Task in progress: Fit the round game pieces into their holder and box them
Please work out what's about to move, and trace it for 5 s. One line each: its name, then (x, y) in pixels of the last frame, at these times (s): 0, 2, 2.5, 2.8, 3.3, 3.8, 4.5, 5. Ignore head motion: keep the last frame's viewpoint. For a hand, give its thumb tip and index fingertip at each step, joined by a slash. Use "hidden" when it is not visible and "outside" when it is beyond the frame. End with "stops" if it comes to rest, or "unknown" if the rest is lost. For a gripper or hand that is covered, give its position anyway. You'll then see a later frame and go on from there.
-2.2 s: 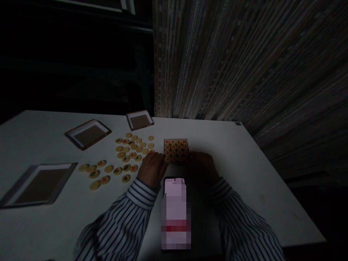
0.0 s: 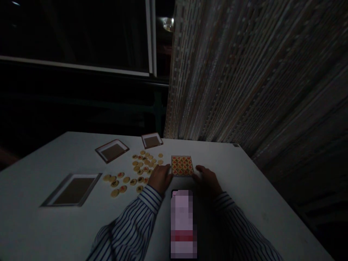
small Chinese chess box lid with calligraphy: (152, 141) (151, 141) (151, 139) (156, 139) (165, 141) (169, 140) (168, 145) (169, 149)
right hand: (194, 174)/(196, 167) (163, 144)/(160, 145) (163, 143)/(162, 142) (167, 144)/(166, 141) (177, 146)/(176, 138) (182, 145)/(181, 136) stops

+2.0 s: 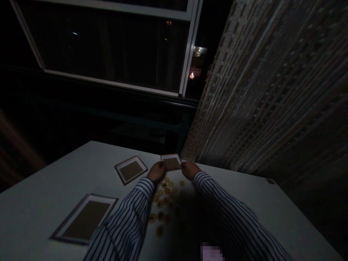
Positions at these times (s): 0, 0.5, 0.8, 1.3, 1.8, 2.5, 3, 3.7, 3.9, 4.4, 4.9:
small Chinese chess box lid with calligraphy: (171, 162) (174, 163) (182, 166) (197, 173) (203, 174) (199, 178) (200, 184) (201, 193) (201, 193) (197, 179) (196, 172)
right hand: (184, 169)/(180, 168) (187, 170)/(185, 168) (195, 174)/(192, 169) (211, 182)/(208, 170) (220, 183)/(216, 170) (214, 179)/(211, 169) (216, 179)/(212, 170) (217, 178)/(211, 173) (216, 178)/(210, 172) (216, 179)/(210, 173) (216, 179)/(208, 175)

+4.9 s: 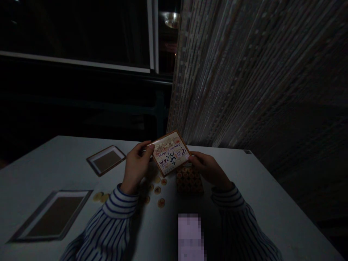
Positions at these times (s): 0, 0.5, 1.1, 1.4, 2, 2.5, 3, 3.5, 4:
small Chinese chess box lid with calligraphy: (171, 153) (172, 155) (173, 155) (175, 155) (176, 159) (175, 165) (175, 169) (175, 167) (171, 160)
left hand: (154, 145)/(152, 142) (156, 147)/(154, 146) (157, 149)/(156, 148) (159, 151)/(158, 150) (162, 156)/(160, 153) (166, 158)/(163, 145) (166, 159)/(167, 149) (164, 157)/(165, 149) (159, 152)/(159, 145)
right hand: (190, 157)/(185, 154) (190, 157)/(186, 155) (193, 153)/(189, 152) (194, 152)/(190, 150) (194, 155)/(190, 151) (193, 159)/(188, 154) (192, 160)/(188, 155) (192, 157)/(189, 151) (193, 157)/(190, 151)

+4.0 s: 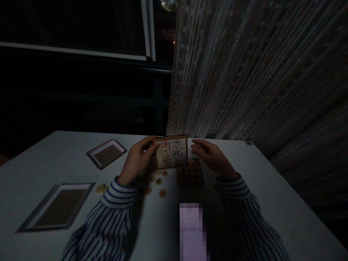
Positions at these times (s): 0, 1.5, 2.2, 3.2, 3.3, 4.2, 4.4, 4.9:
small Chinese chess box lid with calligraphy: (171, 152) (173, 145) (176, 149) (177, 152) (177, 152) (179, 150) (181, 152) (182, 148)
left hand: (159, 144)/(158, 137) (158, 142)/(156, 140) (162, 147)/(160, 144) (167, 152)/(166, 142) (167, 152)/(166, 142) (170, 151)/(167, 142) stops
right hand: (193, 148)/(191, 142) (192, 149)/(189, 144) (194, 147)/(190, 143) (189, 151)/(190, 138) (190, 150)/(191, 138) (188, 154)/(197, 132) (193, 151)/(199, 134) (192, 171)/(198, 143)

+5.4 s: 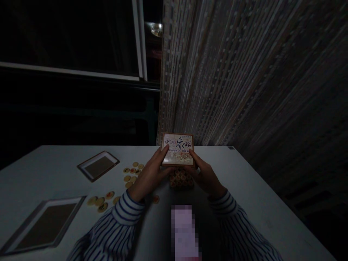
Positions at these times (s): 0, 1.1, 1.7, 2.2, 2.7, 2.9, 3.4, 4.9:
small Chinese chess box lid with calligraphy: (178, 149) (183, 151) (183, 143) (182, 143) (183, 150) (183, 152) (186, 151) (180, 158)
left hand: (173, 167)/(170, 144) (177, 164)/(168, 147) (175, 152)/(168, 139) (174, 152)/(168, 139) (173, 153)/(170, 144) (174, 154)/(171, 147) (176, 150)/(176, 149) (173, 153)/(172, 154)
right hand: (187, 168)/(189, 149) (195, 171)/(197, 148) (195, 156)/(195, 140) (194, 156)/(194, 141) (195, 156)/(194, 145) (195, 156)/(194, 146) (194, 153)/(192, 148) (189, 155)/(188, 154)

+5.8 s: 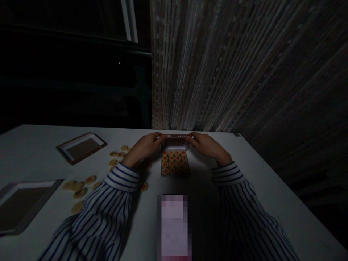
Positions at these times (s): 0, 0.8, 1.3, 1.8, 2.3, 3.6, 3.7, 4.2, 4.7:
small Chinese chess box lid with calligraphy: (176, 141) (176, 142) (177, 144) (177, 145) (176, 149) (176, 157) stops
left hand: (166, 135)/(166, 138) (166, 137)/(164, 141) (167, 141)/(165, 144) (167, 143)/(166, 145) (166, 148)/(166, 148) (163, 159)/(164, 153) (163, 161)/(164, 155) (163, 166)/(163, 158) (164, 171)/(165, 162)
right hand: (186, 138)/(187, 139) (186, 140)/(187, 141) (187, 143)/(188, 143) (188, 145)/(189, 144) (188, 150)/(190, 147) (189, 162)/(190, 154) (189, 163)/(189, 155) (188, 168)/(189, 158) (188, 171)/(190, 160)

